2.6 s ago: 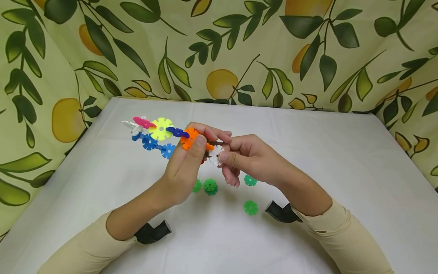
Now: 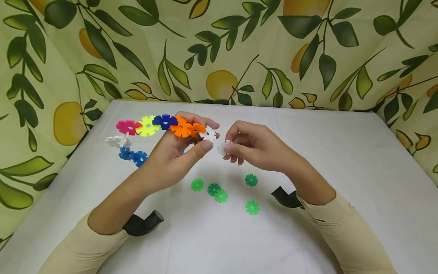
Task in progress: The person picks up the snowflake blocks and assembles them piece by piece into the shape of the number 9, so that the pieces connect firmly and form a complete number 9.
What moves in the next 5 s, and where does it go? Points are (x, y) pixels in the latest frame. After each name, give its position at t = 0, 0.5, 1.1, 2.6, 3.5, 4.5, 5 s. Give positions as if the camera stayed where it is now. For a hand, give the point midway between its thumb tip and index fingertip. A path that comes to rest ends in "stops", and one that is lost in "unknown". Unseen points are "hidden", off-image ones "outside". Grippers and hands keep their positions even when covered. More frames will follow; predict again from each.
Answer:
multicolored snowflake block ring assembly: (181, 128) (183, 129) (184, 130) (172, 122) (175, 125) (167, 123) (168, 125)
grayish white snowflake block: (224, 148) (227, 141) (230, 140) (216, 138) (220, 142) (215, 137) (212, 143)
light green snowflake block: (197, 185) (197, 185) (197, 185) (197, 185) (213, 214) (225, 146) (221, 151)
right hand: (228, 151) (230, 147) (232, 146) (205, 191) (219, 215) (233, 144) (227, 150)

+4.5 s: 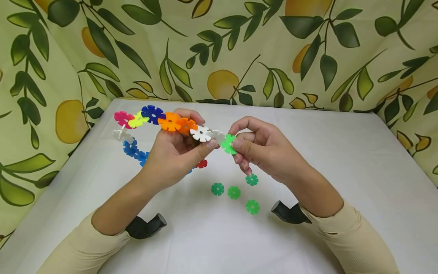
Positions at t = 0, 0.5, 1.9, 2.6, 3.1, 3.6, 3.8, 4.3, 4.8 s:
multicolored snowflake block ring assembly: (170, 122) (170, 124) (165, 120) (162, 119) (156, 119) (161, 120) (166, 122) (161, 118) (163, 122)
grayish white snowflake block: (217, 136) (214, 142) (211, 137) (210, 137) (205, 132) (209, 137) stops
light green snowflake block: (229, 144) (225, 149) (222, 147) (221, 145) (218, 139) (223, 143) stops
dark green snowflake block: (218, 189) (218, 189) (219, 188) (216, 188) (237, 143) (237, 147) (237, 150) (236, 147) (240, 149)
left hand: (210, 135) (209, 139) (207, 132) (205, 130) (201, 125) (206, 131) (209, 133) (209, 133) (210, 137)
right hand: (235, 143) (228, 149) (220, 194) (217, 184) (243, 151) (241, 155) (240, 156) (235, 157) (235, 194)

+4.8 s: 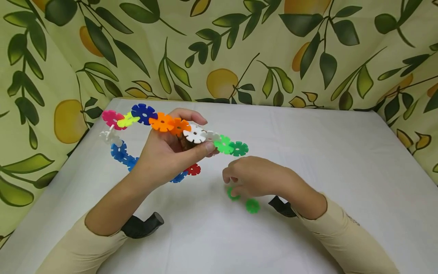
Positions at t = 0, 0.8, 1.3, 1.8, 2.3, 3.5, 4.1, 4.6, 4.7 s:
multicolored snowflake block ring assembly: (162, 122) (154, 119) (139, 114) (142, 115) (146, 119) (147, 117) (136, 113) stops
grayish white snowflake block: (211, 137) (205, 134) (194, 120) (196, 123) (199, 126) (198, 125) (190, 118) stops
light green snowflake block: (223, 144) (217, 142) (208, 126) (210, 130) (213, 134) (212, 134) (205, 126) stops
dark green snowflake block: (238, 148) (232, 146) (223, 130) (226, 134) (227, 137) (227, 137) (220, 130) stops
light green snowflake block: (233, 193) (233, 193) (241, 141) (243, 138) (240, 141) (238, 142) (233, 134) stops
dark green snowflake block: (251, 179) (251, 179) (251, 179) (251, 179) (251, 179) (250, 178) (249, 145) (252, 138) (252, 138)
left hand: (208, 137) (202, 130) (191, 117) (194, 120) (197, 125) (195, 123) (189, 117) stops
right hand: (235, 193) (236, 195) (246, 140) (247, 137) (244, 141) (255, 182) (253, 154) (254, 147) (254, 146)

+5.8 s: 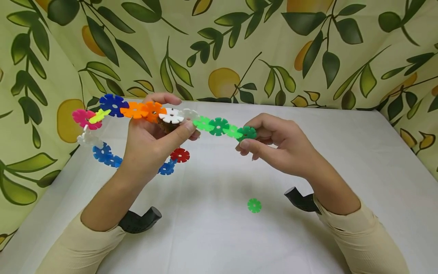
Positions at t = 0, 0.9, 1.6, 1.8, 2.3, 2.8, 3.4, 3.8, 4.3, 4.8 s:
multicolored snowflake block ring assembly: (135, 110) (117, 101) (116, 103) (117, 104) (125, 105) (126, 106) (129, 106) (133, 107) (134, 110) (127, 111)
grayish white snowflake block: (188, 115) (171, 102) (173, 105) (174, 106) (180, 110) (180, 111) (181, 113) (183, 115) (187, 119) (182, 110)
light green snowflake block: (203, 124) (187, 111) (190, 113) (191, 114) (196, 119) (196, 121) (196, 122) (199, 123) (202, 128) (198, 117)
dark green snowflake block: (218, 126) (204, 113) (208, 115) (209, 116) (213, 123) (212, 124) (213, 123) (215, 124) (218, 133) (214, 119)
light green snowflake block: (233, 131) (220, 117) (223, 119) (224, 121) (229, 128) (228, 129) (229, 128) (230, 128) (233, 137) (228, 123)
dark green snowflake block: (246, 134) (234, 120) (238, 122) (240, 124) (244, 132) (243, 132) (245, 132) (245, 131) (248, 138) (242, 126)
light green snowflake block: (254, 205) (246, 196) (258, 134) (260, 131) (261, 140) (259, 141) (263, 141) (262, 138) (263, 142) (256, 133)
left hand: (186, 113) (170, 101) (171, 103) (173, 104) (177, 108) (180, 112) (181, 115) (182, 117) (186, 120) (182, 111)
right hand: (246, 146) (254, 196) (264, 127) (269, 124) (267, 127) (265, 131) (272, 131) (269, 129) (268, 130) (259, 122)

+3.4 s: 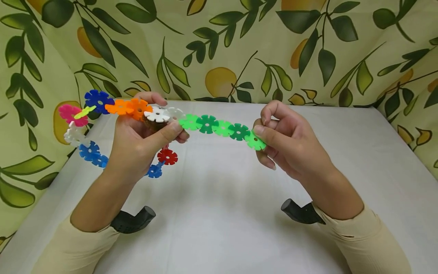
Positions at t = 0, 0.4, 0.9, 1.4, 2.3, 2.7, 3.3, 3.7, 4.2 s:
multicolored snowflake block ring assembly: (121, 107) (126, 108) (127, 111) (120, 112) (165, 175) (162, 157) (188, 146) (187, 159) (209, 184)
grayish white snowflake block: (174, 113) (177, 115) (181, 119) (176, 111) (216, 158) (206, 142) (212, 138) (197, 156) hidden
light green snowflake block: (190, 122) (193, 123) (196, 128) (192, 117) (231, 154) (222, 141) (226, 135) (214, 149) hidden
dark green snowflake block: (207, 123) (209, 124) (212, 133) (208, 119) (247, 149) (239, 139) (241, 132) (225, 146) hidden
light green snowflake block: (222, 128) (224, 128) (227, 136) (222, 123) (261, 143) (255, 138) (254, 134) (237, 147) (237, 139)
dark green snowflake block: (238, 132) (239, 130) (242, 137) (236, 126) (276, 138) (272, 138) (279, 127) (259, 141) hidden
light green snowflake block: (255, 140) (255, 138) (256, 141) (250, 132) (284, 128) (276, 129) (289, 123) (271, 137) (268, 125)
left hand: (175, 115) (176, 117) (180, 121) (175, 112) (222, 159) (220, 147) (231, 162) unknown
right hand: (265, 130) (263, 128) (262, 129) (254, 121) (293, 102) (276, 109) (261, 128) (244, 145) (255, 120)

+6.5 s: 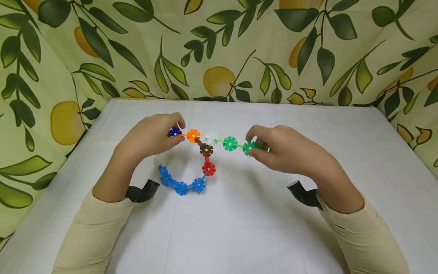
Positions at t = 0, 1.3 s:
multicolored snowflake block ring assembly: (186, 137) (241, 146)
light green snowflake block: (240, 146) (237, 184)
dark green snowflake block: (250, 148) (236, 200)
left hand: (185, 135) (201, 147)
right hand: (250, 152) (239, 200)

